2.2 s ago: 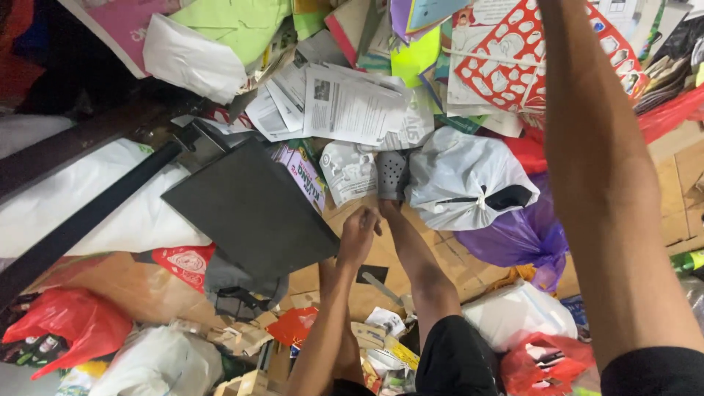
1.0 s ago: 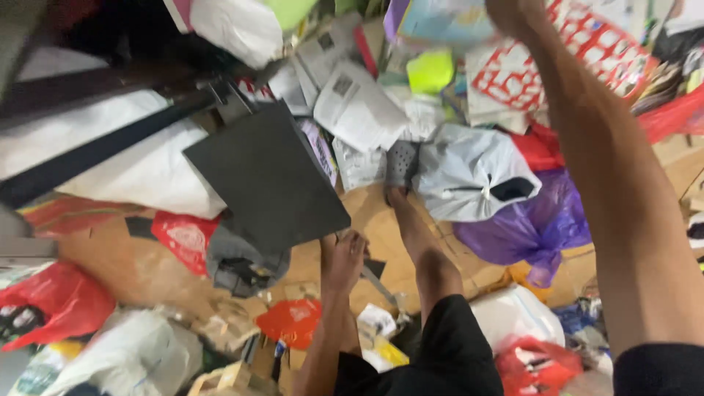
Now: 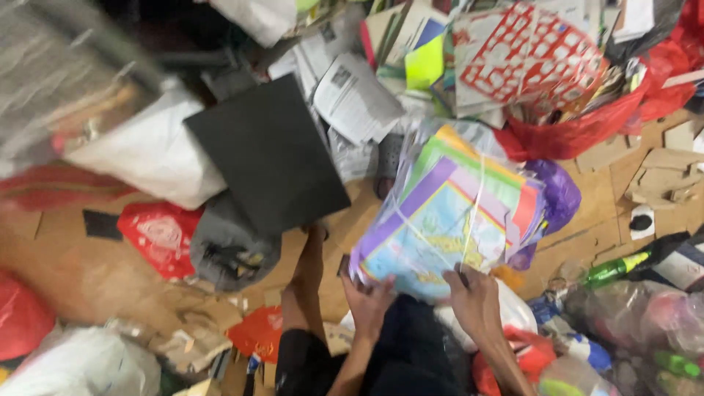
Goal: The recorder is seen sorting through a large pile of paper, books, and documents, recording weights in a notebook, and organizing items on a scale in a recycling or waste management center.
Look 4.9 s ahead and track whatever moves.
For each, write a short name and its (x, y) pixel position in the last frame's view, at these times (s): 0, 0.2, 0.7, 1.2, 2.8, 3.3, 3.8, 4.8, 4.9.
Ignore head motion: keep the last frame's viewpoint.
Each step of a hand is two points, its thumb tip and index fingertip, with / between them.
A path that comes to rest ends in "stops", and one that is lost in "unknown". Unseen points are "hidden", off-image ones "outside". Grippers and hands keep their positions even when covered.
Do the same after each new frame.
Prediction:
tied paper bundle with blue and purple cover: (449, 218) (410, 235) (243, 231) (253, 214) (261, 197) stops
printed paper bundle with white string: hidden hidden hidden hidden hidden hidden outside (347, 269) (301, 278)
left hand: (392, 276)/(352, 254) (346, 286)/(308, 259) (190, 245)/(133, 212) (199, 213)/(150, 186) (373, 148)/(374, 144) (378, 139)/(379, 152) (423, 67)/(418, 71) (308, 264)/(242, 238) (262, 273)/(187, 268)
right hand: (445, 272)/(452, 279) (408, 290)/(416, 305) (259, 258)/(264, 263) (250, 228)/(246, 230) unknown

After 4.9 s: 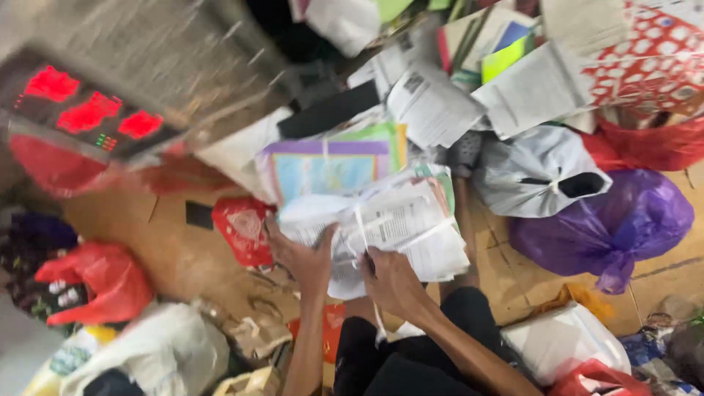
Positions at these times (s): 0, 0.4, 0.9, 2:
printed paper bundle with white string: (374, 233) (306, 231) (301, 180) (303, 182)
left hand: (336, 226)/(267, 216) (251, 210)/(194, 187) (254, 186)/(218, 169) (239, 215)/(237, 205)
right hand: (359, 256)/(370, 264) (294, 244)/(305, 255) (300, 213)/(305, 186) (414, 152)/(412, 148)

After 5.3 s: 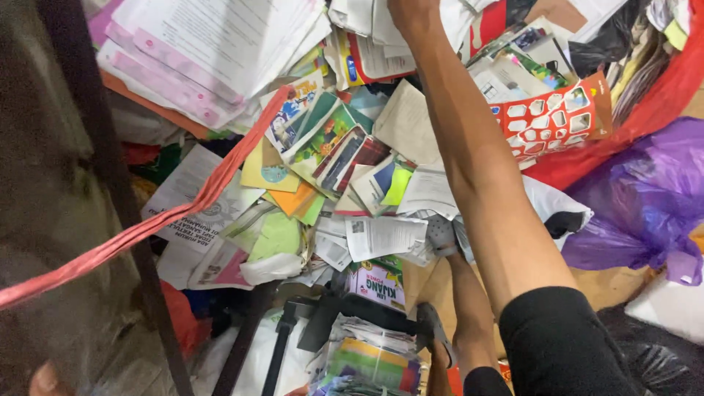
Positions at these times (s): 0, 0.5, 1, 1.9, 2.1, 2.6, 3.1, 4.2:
white paper bundle with dark string: hidden hidden (400, 31) (462, 233) (500, 282) (439, 364) (366, 312) (368, 324)

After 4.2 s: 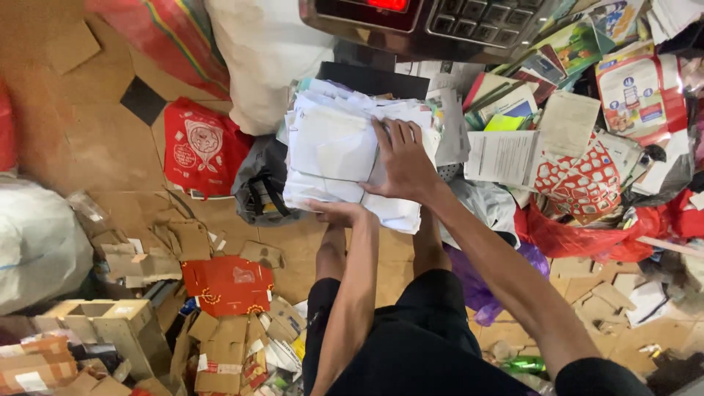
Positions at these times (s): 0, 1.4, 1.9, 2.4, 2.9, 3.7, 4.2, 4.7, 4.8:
white paper bundle with dark string: (352, 160) (335, 169) (337, 163) (335, 185) (355, 182) stops
left hand: (308, 191)/(317, 202) (290, 168)/(295, 127) (291, 162)/(301, 117) (489, 192)/(499, 155) (519, 208)/(512, 203) (487, 193)/(477, 188) stops
right hand: (359, 184)/(376, 115) (359, 174)/(377, 123) (370, 181)/(376, 122) (486, 191)/(504, 172) (533, 185)/(548, 175) (539, 162)/(546, 158) (547, 164)/(558, 160) (544, 165)/(558, 158) (542, 164)/(551, 159)

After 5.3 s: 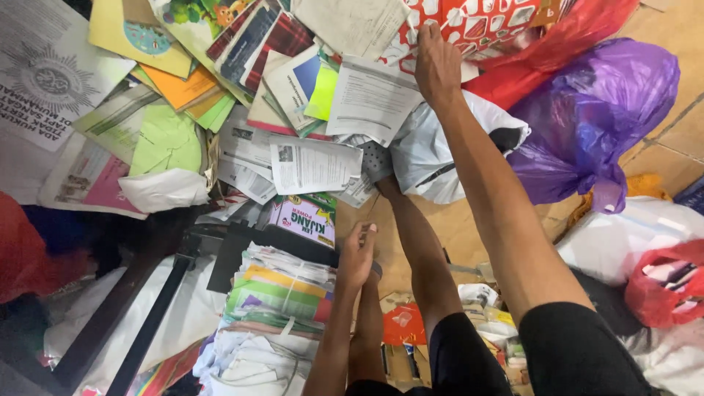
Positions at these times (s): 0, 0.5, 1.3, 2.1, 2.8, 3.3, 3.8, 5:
tied paper bundle with red patterned sheet: (468, 22) (461, 26) (538, 183) (472, 348) outside hidden hidden hidden
left hand: (373, 226)/(374, 227) (375, 232)/(378, 243) (345, 229)/(358, 218) (359, 345)/(419, 311) outside unknown
right hand: (423, 44)/(424, 30) (417, 54)/(423, 47) (523, 216)/(536, 228) (547, 395)/outside unknown

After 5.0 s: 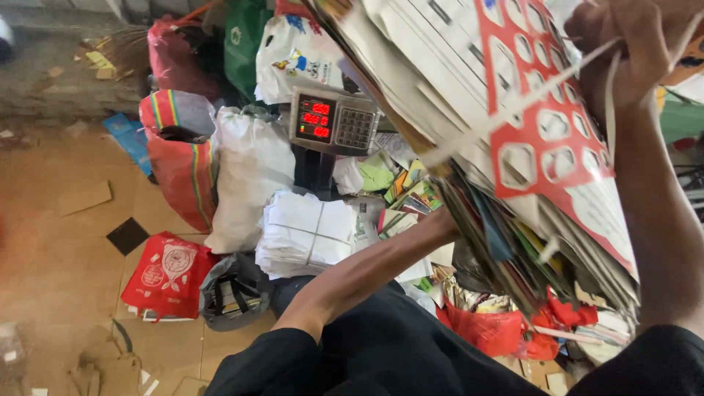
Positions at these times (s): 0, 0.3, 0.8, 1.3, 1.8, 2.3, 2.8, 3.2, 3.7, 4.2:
tied paper bundle with red patterned sheet: (506, 132) (503, 144) (494, 144) (460, 184) (383, 269) (332, 251) (323, 245) (296, 240) (251, 239) (251, 239)
left hand: (506, 238)/(510, 232) (502, 240)/(508, 234) (454, 226)/(461, 209) (388, 214)/(398, 200) (293, 249)/(319, 249) (277, 239)/(274, 240) (265, 237)/(248, 240) (328, 223)/(303, 207) (408, 273)/(411, 273) (379, 271)/(380, 271)
right hand: (627, 4)/(611, 24) (621, 22)/(601, 64) (567, 38)/(556, 57) (495, 117)/(506, 140) (386, 239)/(391, 258) (326, 216)/(333, 233) (324, 208)/(326, 211) (377, 227)/(383, 220) (399, 284)/(404, 287) (371, 258)/(384, 256)

